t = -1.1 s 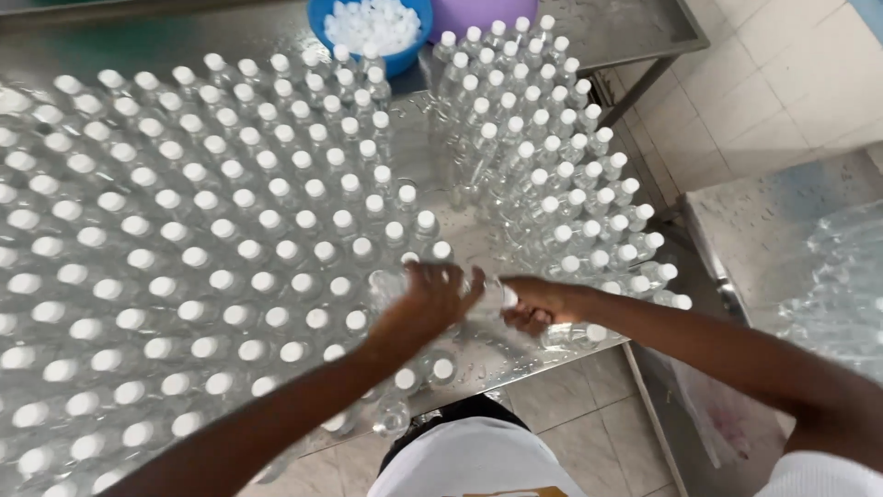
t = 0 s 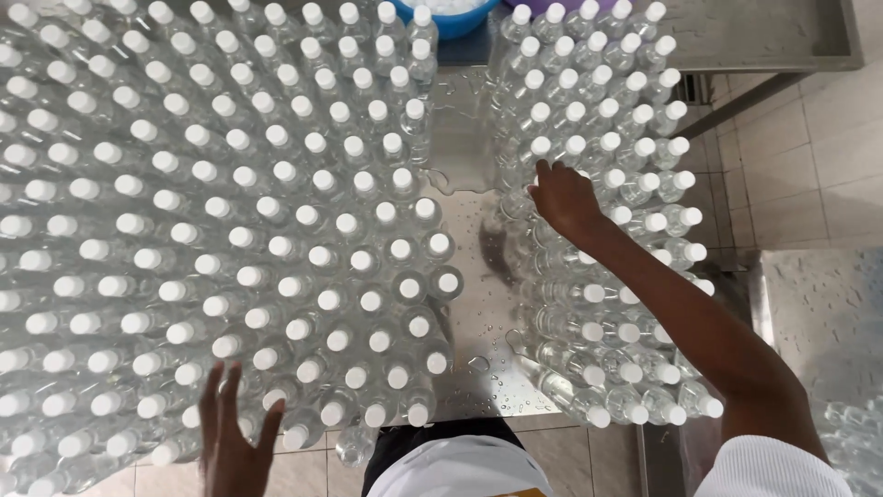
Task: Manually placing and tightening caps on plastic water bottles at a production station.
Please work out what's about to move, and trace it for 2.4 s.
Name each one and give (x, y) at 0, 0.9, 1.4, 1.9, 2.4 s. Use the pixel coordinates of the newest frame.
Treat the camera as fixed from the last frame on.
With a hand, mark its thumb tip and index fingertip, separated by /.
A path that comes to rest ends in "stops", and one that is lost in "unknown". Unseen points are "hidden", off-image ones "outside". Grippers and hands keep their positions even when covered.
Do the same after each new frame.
clear plastic bottle with white cap: hidden (422, 251) (275, 447) (196, 473) outside
left hand: (281, 407)/(235, 362) (312, 448)/(273, 400) outside/(298, 406) outside/(225, 429) outside/(246, 450)
right hand: (532, 190)/(543, 177) (411, 233)/(413, 209) (270, 408)/(268, 349) (305, 429)/(307, 398) (248, 471)/(208, 443)

